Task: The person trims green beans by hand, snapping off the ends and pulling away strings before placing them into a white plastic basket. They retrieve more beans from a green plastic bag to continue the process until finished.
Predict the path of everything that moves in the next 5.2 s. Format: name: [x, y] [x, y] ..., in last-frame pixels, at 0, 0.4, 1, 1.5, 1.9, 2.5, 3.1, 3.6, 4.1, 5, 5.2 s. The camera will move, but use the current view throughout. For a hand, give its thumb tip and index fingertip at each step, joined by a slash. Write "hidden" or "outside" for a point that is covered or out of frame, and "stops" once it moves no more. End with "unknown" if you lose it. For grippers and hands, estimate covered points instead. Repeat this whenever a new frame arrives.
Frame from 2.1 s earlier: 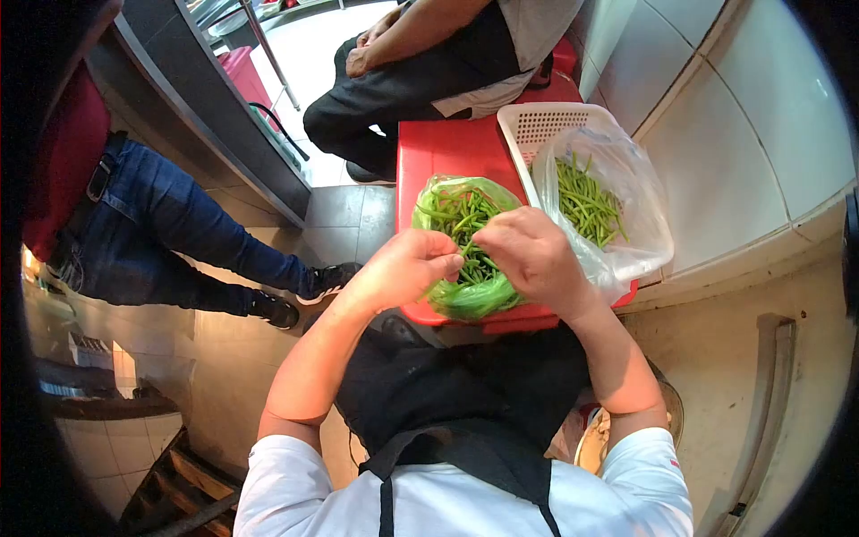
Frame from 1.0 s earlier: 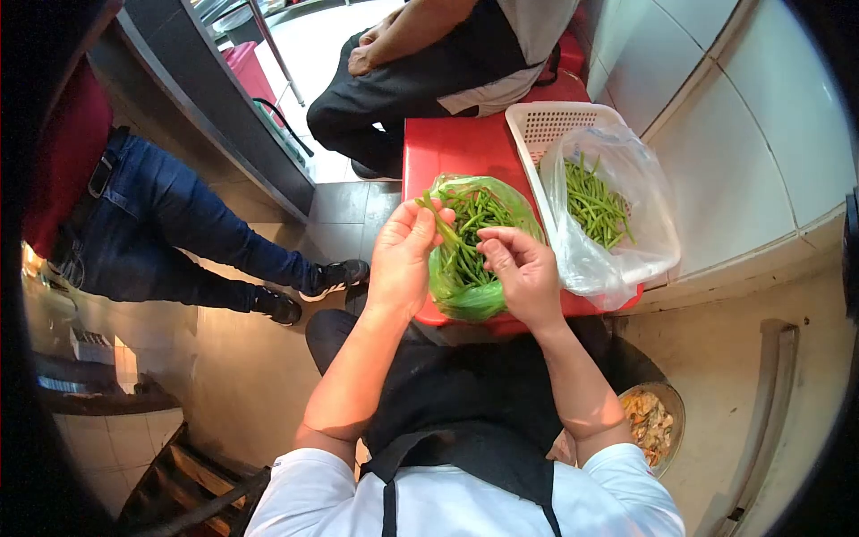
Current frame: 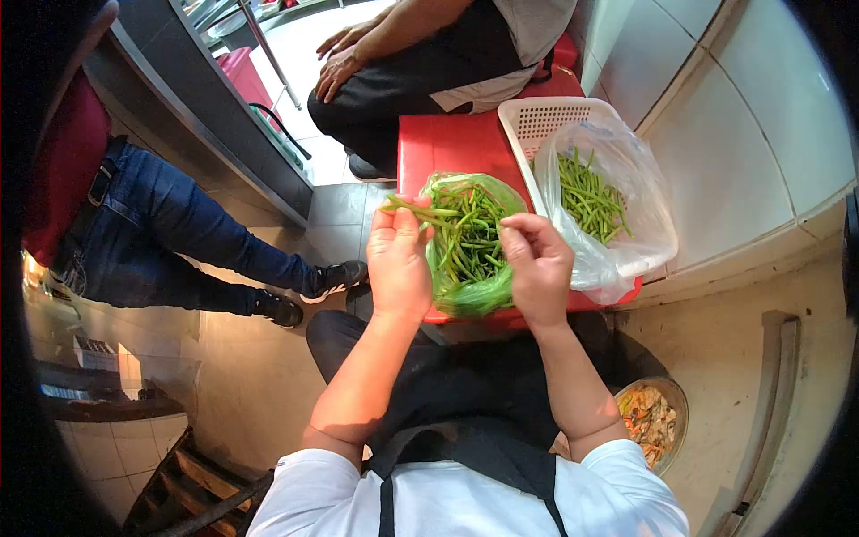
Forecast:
small bunch of green beans: [419, 212] [440, 219] [412, 210] [437, 227] hidden hidden hidden hidden hidden hidden hidden
single green bean: hidden hidden hidden hidden hidden hidden hidden [479, 217] [465, 239] [413, 216] [408, 218]
left hand: [404, 206]/[408, 199] [429, 219]/[428, 209] [397, 208]/[403, 201] [429, 225]/[434, 217] [416, 221]/[420, 204] [470, 233]/[456, 197] [411, 230]/[408, 216] [467, 236]/[468, 226] [450, 255]/[448, 244] [417, 223]/[418, 210] [409, 224]/[409, 209]
right hand: [501, 233]/[502, 221] [469, 242]/[471, 229] [517, 212]/[523, 203] [454, 250]/[460, 231] [600, 205]/[611, 193] [510, 241]/[509, 226] [453, 200]/[457, 183] [484, 218]/[484, 208] [497, 238]/[497, 235] [488, 219]/[488, 196] [457, 252]/[460, 234]

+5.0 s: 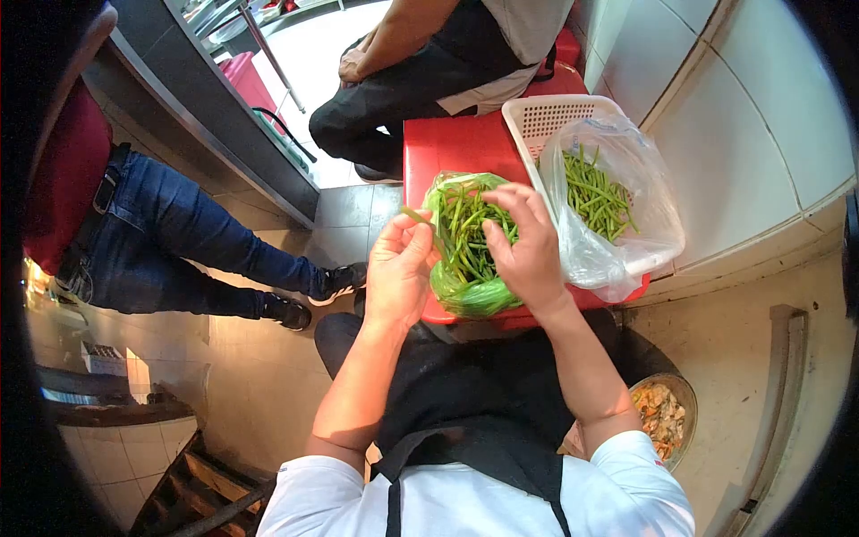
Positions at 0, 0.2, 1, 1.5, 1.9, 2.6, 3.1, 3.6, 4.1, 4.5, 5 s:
few green beans: hidden hidden hidden hidden hidden hidden hidden [510, 237] [508, 228] [486, 229] [480, 242]
left hand: [423, 224]/[424, 211] [415, 225]/[415, 210] [400, 226]/[401, 214] [450, 242]/[441, 209] [419, 236]/[415, 218] [440, 253]/[416, 229] [435, 276]/[425, 236] [435, 273]/[421, 235] [443, 239]/[445, 214] [483, 238]/[486, 224] [477, 233]/[476, 230]
right hand: [494, 219]/[493, 196] [464, 253]/[466, 235] [504, 214]/[512, 198] [567, 209]/[577, 193] [508, 247]/[508, 230] [468, 265]/[478, 251] [490, 243]/[494, 229] [501, 238]/[503, 222] [489, 232]/[493, 210] [488, 239]/[490, 223] [483, 246]/[488, 232]

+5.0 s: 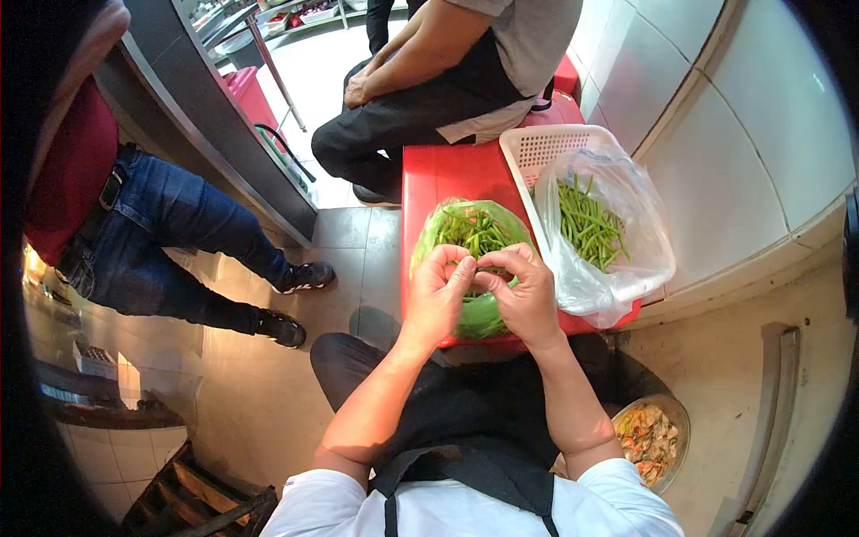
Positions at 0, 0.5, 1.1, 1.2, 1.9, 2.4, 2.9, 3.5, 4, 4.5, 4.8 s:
few green beans: [476, 270] [472, 284] [467, 291] [468, 287] [459, 283] [458, 281] [461, 290] [450, 272] [470, 335] [445, 283] [459, 287]
left hand: [474, 262]/[472, 258] [471, 267]/[470, 259] [464, 277]/[467, 273] [458, 280]/[463, 275] [453, 289]/[452, 288] [450, 291]/[451, 284] [455, 297]/[458, 294] [447, 273]/[454, 264] [466, 324]/[469, 323] [437, 269]/[451, 264] [458, 277]/[472, 276]
right hand: [479, 274]/[484, 260] [489, 263]/[492, 254] [488, 276]/[484, 276] [493, 276]/[486, 276] [473, 287]/[474, 282] [486, 276]/[484, 270] [475, 285]/[471, 277] [468, 272]/[467, 246] [501, 319]/[493, 310] [493, 253]/[502, 238] [462, 279]/[466, 253]

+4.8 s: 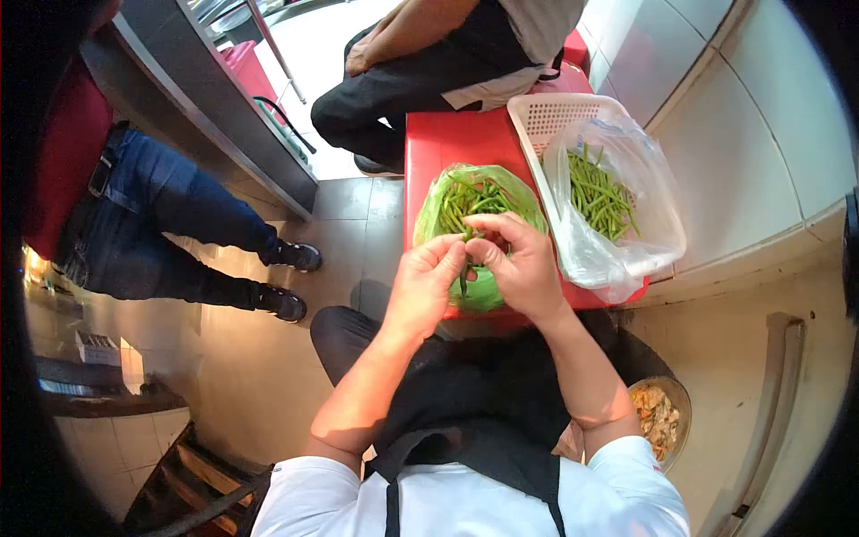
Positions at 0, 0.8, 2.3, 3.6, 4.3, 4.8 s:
few green beans: [464, 255] [442, 220] [438, 222] [417, 214] [444, 222] [435, 219]
left hand: [463, 244]/[478, 244] [446, 226]/[460, 219] [423, 213]/[441, 207] [404, 215]/[413, 207] [435, 225]/[441, 212] [424, 218]/[435, 210]
right hand: [468, 247]/[472, 219] [481, 249]/[479, 233] [465, 253]/[468, 238] [511, 214]/[515, 202] [464, 242]/[466, 234] [512, 243]/[504, 247]

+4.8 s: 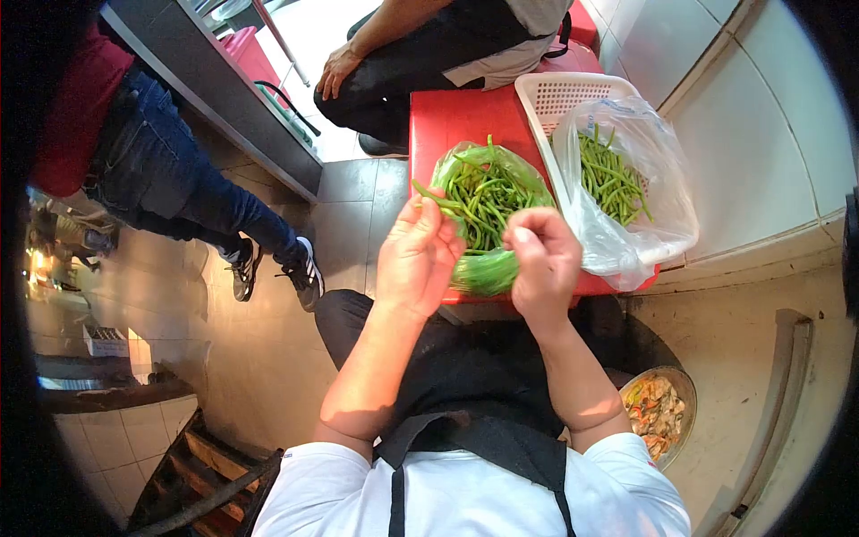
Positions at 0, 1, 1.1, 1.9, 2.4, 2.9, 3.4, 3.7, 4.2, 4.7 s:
green plastic bag of beans: [490, 215] [490, 215] [490, 215] [484, 216] [490, 219] [485, 213] [484, 207] [473, 209] [479, 214] [475, 217]
left hand: [426, 200]/[438, 192] [478, 231]/[485, 210] [451, 223]/[457, 199] [448, 253]/[417, 225] [467, 276]/[438, 227] [457, 228]/[453, 187] [447, 227]/[460, 194] [444, 212]/[457, 193] [434, 195]/[451, 183] [438, 230]/[425, 184]
right hand: [520, 228]/[511, 231] [566, 225]/[574, 210] [629, 182]/[636, 174] [490, 293]/[509, 281] [520, 256]/[554, 224] [513, 220]/[522, 183] [521, 216]/[533, 171] [510, 217]/[521, 178] [481, 213]/[516, 177] [498, 213]/[520, 176]

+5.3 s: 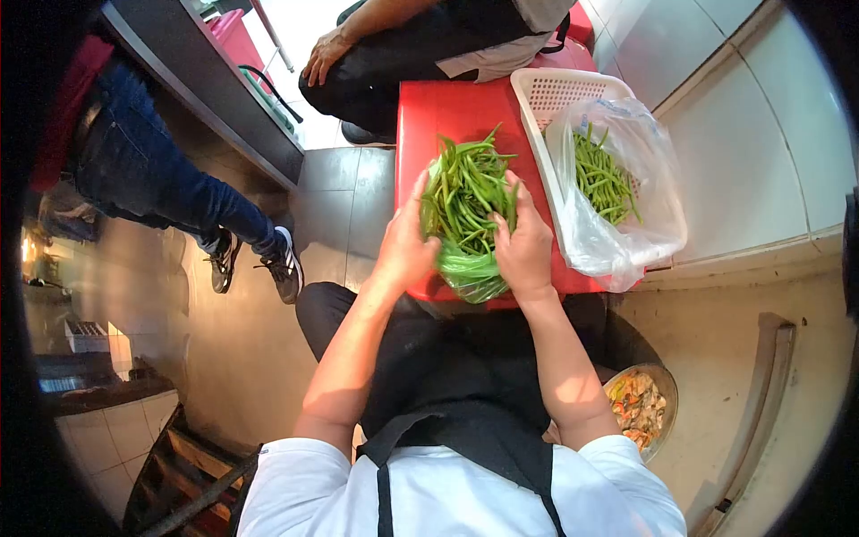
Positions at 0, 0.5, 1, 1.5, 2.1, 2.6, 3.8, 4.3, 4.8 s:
green plastic bag of beans: [470, 217] [469, 216] [466, 203] stops
small bunch of long green beans: hidden hidden hidden hidden hidden hidden [462, 109] [464, 193] [441, 200]
left hand: [429, 236]/[418, 170] [437, 252]/[398, 201] [446, 268]/[453, 258] [469, 283]/[460, 265] [475, 295]/[466, 267] [382, 270]/[365, 258] [368, 276]/[365, 269] [423, 198]/[452, 189] [424, 189]/[443, 186]
right hand: [496, 217]/[516, 173] [497, 257]/[533, 219] [501, 275]/[506, 221] [505, 253]/[506, 237] [506, 252]/[517, 239] [495, 183]/[508, 147] [477, 81]/[479, 78] [469, 157]/[476, 161] [491, 183]/[494, 174]

